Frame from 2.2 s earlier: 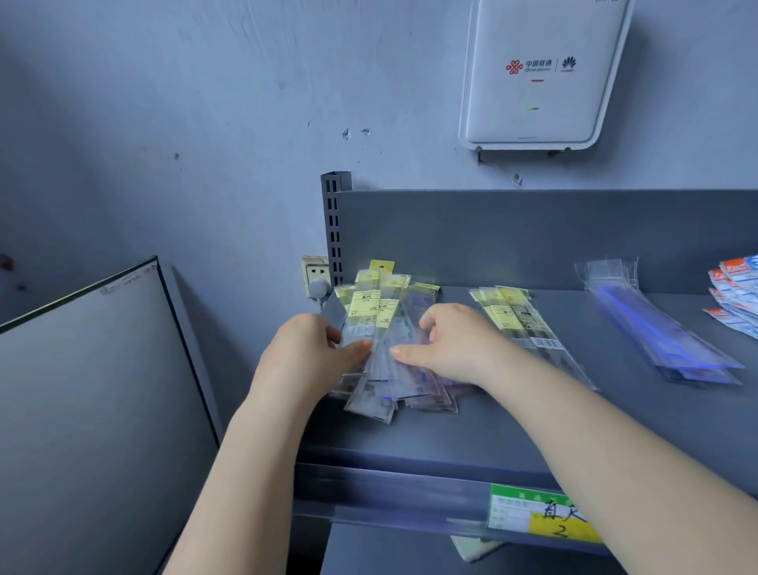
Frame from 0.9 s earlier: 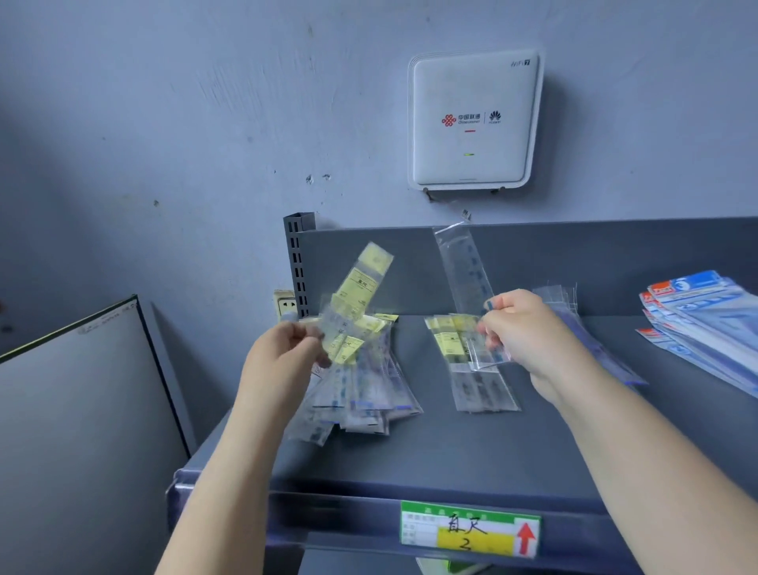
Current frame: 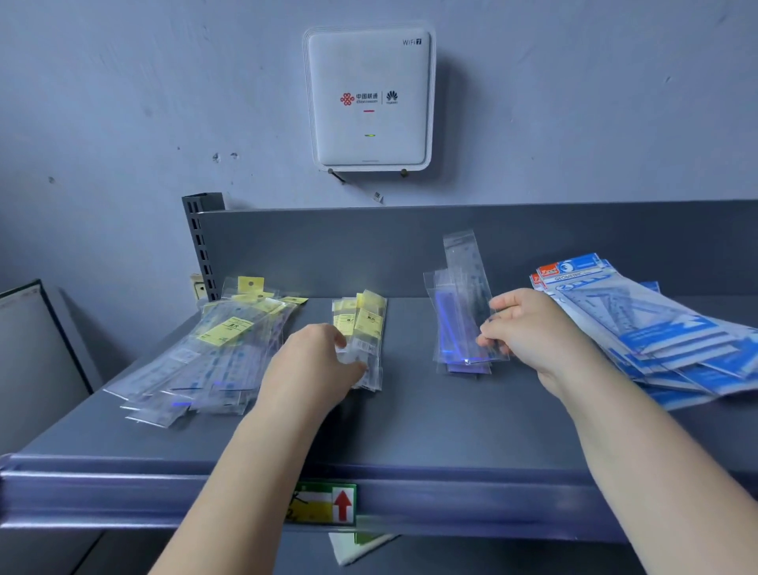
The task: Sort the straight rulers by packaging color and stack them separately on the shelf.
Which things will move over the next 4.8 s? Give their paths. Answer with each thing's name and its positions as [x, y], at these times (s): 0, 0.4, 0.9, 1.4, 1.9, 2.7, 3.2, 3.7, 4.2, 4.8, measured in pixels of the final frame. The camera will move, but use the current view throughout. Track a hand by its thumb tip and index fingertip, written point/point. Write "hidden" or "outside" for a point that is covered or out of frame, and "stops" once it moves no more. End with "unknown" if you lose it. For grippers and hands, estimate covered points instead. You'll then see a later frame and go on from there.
clear ruler with blue pattern: [471, 296] [457, 317] [461, 319] [461, 319] [461, 319] [461, 319] [461, 319] hidden hidden hidden
yellow-label packaged ruler: [199, 346] [199, 346] [199, 346] [188, 344] [171, 314] [214, 261] [359, 305] [363, 338] [351, 345] hidden
clear ruler with blue pattern: hidden hidden hidden [239, 350] [266, 341] [351, 273] [466, 271] [462, 316] stops
purple ruler in clear sleeve: hidden hidden hidden hidden hidden hidden hidden hidden [262, 346] [245, 343]
left hand: [362, 354]/[342, 331] [354, 341]/[334, 338] [197, 325]/[176, 306] [185, 352]/[162, 349] [139, 347]/[150, 340] [242, 333]/[224, 317] [359, 346]/[347, 331] [359, 351]/[333, 336] [220, 327]/[197, 312] [217, 351]/[181, 351]
right hand: [484, 334]/[481, 305] [478, 334]/[483, 310] [264, 342]/[292, 325] [209, 366]/[253, 365] [245, 370]/[282, 365] [359, 296]/[358, 269] [467, 290]/[469, 262] [486, 331]/[498, 318] [316, 332]/[334, 317] [242, 357]/[267, 362]

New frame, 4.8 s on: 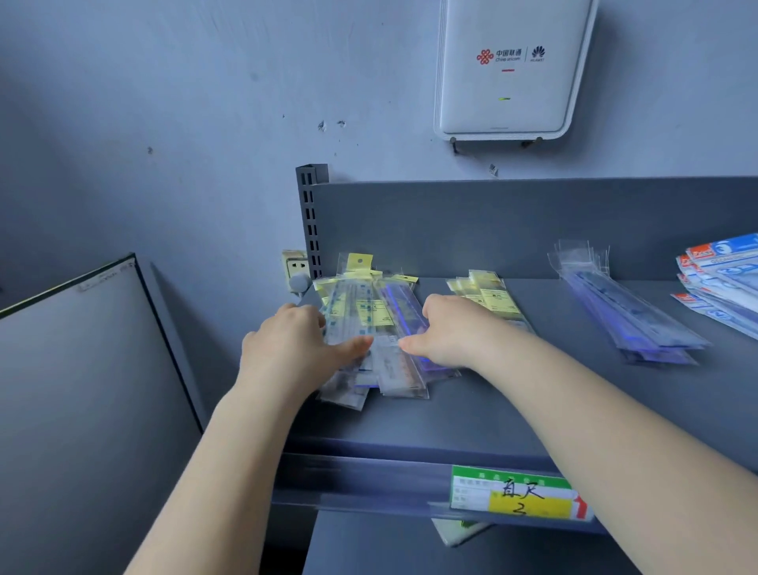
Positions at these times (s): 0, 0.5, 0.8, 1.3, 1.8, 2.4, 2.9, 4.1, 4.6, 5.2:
clear ruler with blue pattern: [340, 322] [337, 321] [334, 320] [382, 245] [546, 222] [585, 225] [604, 253] [670, 313] [670, 313] hidden
purple ruler in clear sleeve: [411, 322] [414, 304] [427, 282] [463, 245] [595, 216] [650, 254] [626, 316] [626, 316] [626, 316] hidden
purple ruler in clear sleeve: hidden [414, 304] [427, 282] [462, 244] [594, 218] [617, 218] [635, 244] [702, 320] [702, 320] hidden
left hand: [368, 330]/[321, 329] [357, 328]/[314, 336] [333, 324]/[311, 320] [360, 288]/[356, 278] [577, 278]/[572, 244] [587, 272]/[593, 249] [616, 295]/[616, 274] [553, 273]/[550, 269] [395, 324]/[355, 302] [333, 320]/[312, 325]
right hand: [398, 337]/[427, 343] [434, 317]/[433, 320] [451, 303]/[441, 301] [474, 270]/[461, 258] [591, 254]/[598, 242] [665, 270]/[668, 256] [648, 261]/[639, 295] [633, 266]/[621, 264] [426, 320]/[433, 298] [388, 352]/[434, 331]

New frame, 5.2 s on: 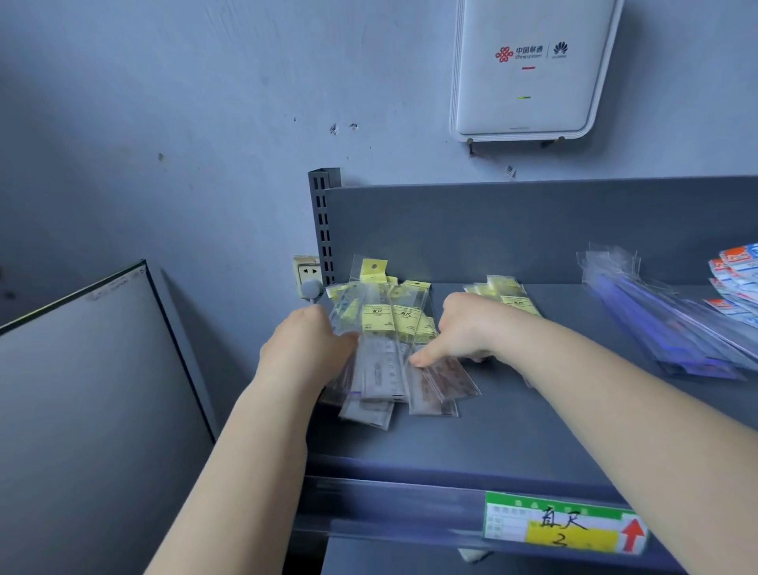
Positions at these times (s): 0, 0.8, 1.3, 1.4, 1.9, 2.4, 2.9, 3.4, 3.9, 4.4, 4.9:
clear ruler with blue pattern: [341, 322] [355, 286] [391, 286] [392, 284] [595, 285] [721, 316] [733, 317] hidden hidden hidden hidden
yellow-label packaged ruler: [436, 350] [515, 277] [516, 291] [507, 284] [561, 332] [561, 332] [561, 332] [561, 332] hidden hidden hidden
yellow-label ruler with yellow hang tab: [411, 344] [423, 297] [398, 331] [398, 331] [398, 331] [398, 331] [398, 331] [397, 334] [417, 320] [584, 230] [542, 303]
yellow-label packaged ruler: hidden hidden hidden hidden [356, 334] [356, 334] [356, 334] [347, 335] [318, 296] [482, 274] [523, 337]
left hand: [349, 329]/[328, 335] [337, 307]/[343, 295] [370, 319]/[375, 306] [371, 317]/[374, 304] [550, 316]/[539, 299] [578, 298]/[569, 294] [376, 322]/[336, 302] [362, 342]/[328, 339] [317, 304]/[308, 310] [483, 316]/[475, 280] [503, 304]/[483, 305]
right hand: [408, 364]/[456, 342] [542, 282]/[545, 293] [546, 290]/[548, 295] [552, 288]/[551, 295] [564, 288]/[557, 286] [693, 311]/[692, 303] [488, 316]/[490, 297] [367, 352]/[405, 307] [423, 342]/[435, 339] [593, 272]/[580, 257] [555, 319]/[555, 304]

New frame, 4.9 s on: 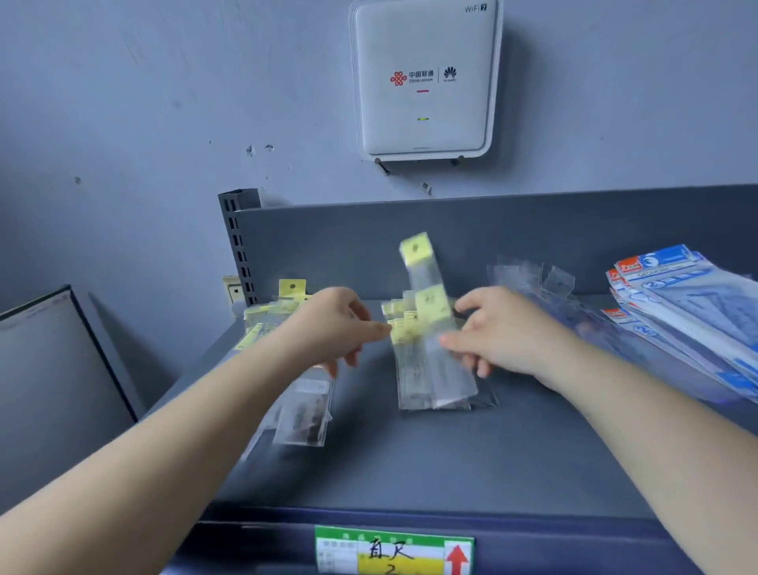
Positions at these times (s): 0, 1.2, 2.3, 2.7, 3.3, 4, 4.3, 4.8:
yellow-label ruler with yellow hang tab: [437, 320] [420, 347] [420, 347] [420, 347] [420, 347] hidden hidden hidden
purple ruler in clear sleeve: hidden [248, 360] [281, 286] [459, 296] [564, 331] [564, 331] hidden hidden
yellow-label packaged ruler: [308, 389] [341, 355] [430, 288] [434, 343] stops
yellow-label packaged ruler: hidden hidden hidden hidden hidden [233, 364] [204, 344] [188, 309]
yellow-label packaged ruler: hidden [280, 370] hidden hidden hidden [277, 372] [284, 374] [312, 352]
left hand: [389, 324]/[371, 325] [238, 366]/[213, 377] [274, 322]/[268, 288] [469, 330]/[462, 295] [360, 310]/[361, 300] [240, 378]/[205, 377] [166, 354]/[169, 371] [193, 363]/[182, 348]
right hand: [437, 337]/[444, 321] [320, 378]/[344, 364] [430, 318]/[426, 297] [478, 306]/[477, 300] [529, 303]/[521, 284] [262, 381]/[311, 381] [221, 373]/[295, 367] [285, 374]/[317, 360]

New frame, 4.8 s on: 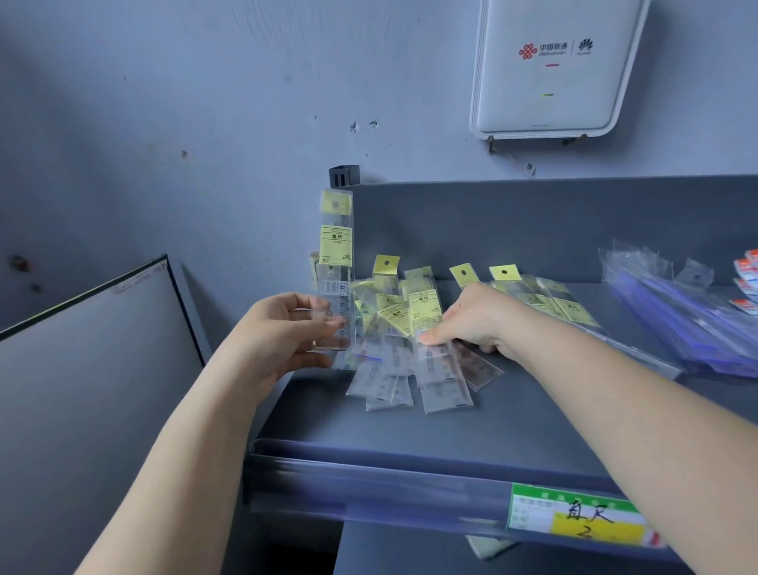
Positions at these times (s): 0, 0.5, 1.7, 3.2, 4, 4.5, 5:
yellow-label packaged ruler: [335, 275] [366, 252] hidden hidden hidden hidden hidden
yellow-label packaged ruler: [429, 326] [462, 291] hidden hidden hidden hidden hidden
yellow-label packaged ruler: [441, 362] [441, 362] [451, 348] [440, 259] [553, 326] hidden hidden
yellow-label packaged ruler: hidden hidden hidden [501, 247] [577, 324] stops
left hand: [338, 327]/[330, 312] [379, 320]/[366, 302] [482, 360]/[413, 335] [434, 257]/[428, 265] [463, 276]/[443, 271] [380, 338]/[349, 329] [365, 342]/[346, 342]
right hand: [416, 345]/[443, 333] [479, 290]/[492, 306] [489, 325]/[484, 306] [489, 263]/[494, 262] [576, 278]/[568, 278] [404, 339]/[434, 345] [380, 339]/[430, 331]

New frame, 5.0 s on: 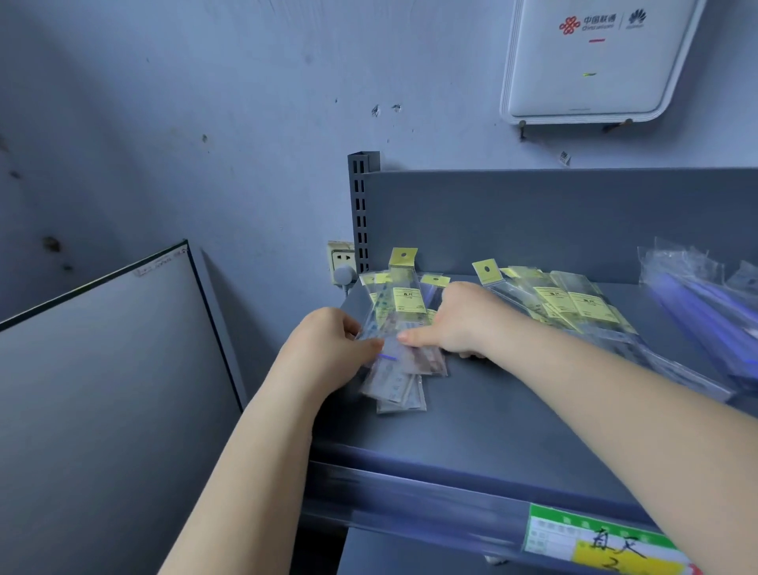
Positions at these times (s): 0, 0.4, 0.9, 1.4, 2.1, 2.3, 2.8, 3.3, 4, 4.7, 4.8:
clear ruler with blue pattern: [371, 326] [367, 320] [361, 266] [464, 229] outside outside hidden hidden hidden hidden hidden
yellow-label ruler with yellow hang tab: [412, 314] [419, 305] [427, 264] [564, 272] [650, 326] [650, 326] hidden hidden hidden hidden hidden
purple ruler in clear sleeve: hidden hidden hidden hidden [456, 325] [456, 325] [456, 325] [408, 321] [418, 257] [482, 260] [503, 257]
yellow-label packaged ruler: hidden hidden hidden hidden hidden hidden hidden [381, 343] [381, 343] [377, 320] [385, 306]
left hand: [377, 338]/[358, 337] [342, 318]/[351, 332] [352, 316]/[349, 302] [461, 307]/[451, 285] [669, 312]/[670, 312] [591, 304]/[581, 298] [425, 339]/[384, 321] [358, 320]/[361, 332] [382, 310]/[387, 309] [366, 326]/[361, 332] [365, 317]/[373, 322]
right hand: [393, 335]/[447, 330] [382, 337]/[445, 333] [466, 289]/[466, 300] [586, 285]/[587, 274] outside [757, 292]/[745, 270] [506, 330]/[502, 309] [433, 338]/[445, 329] [412, 281]/[414, 285] [478, 283]/[477, 285] [498, 281]/[496, 281]

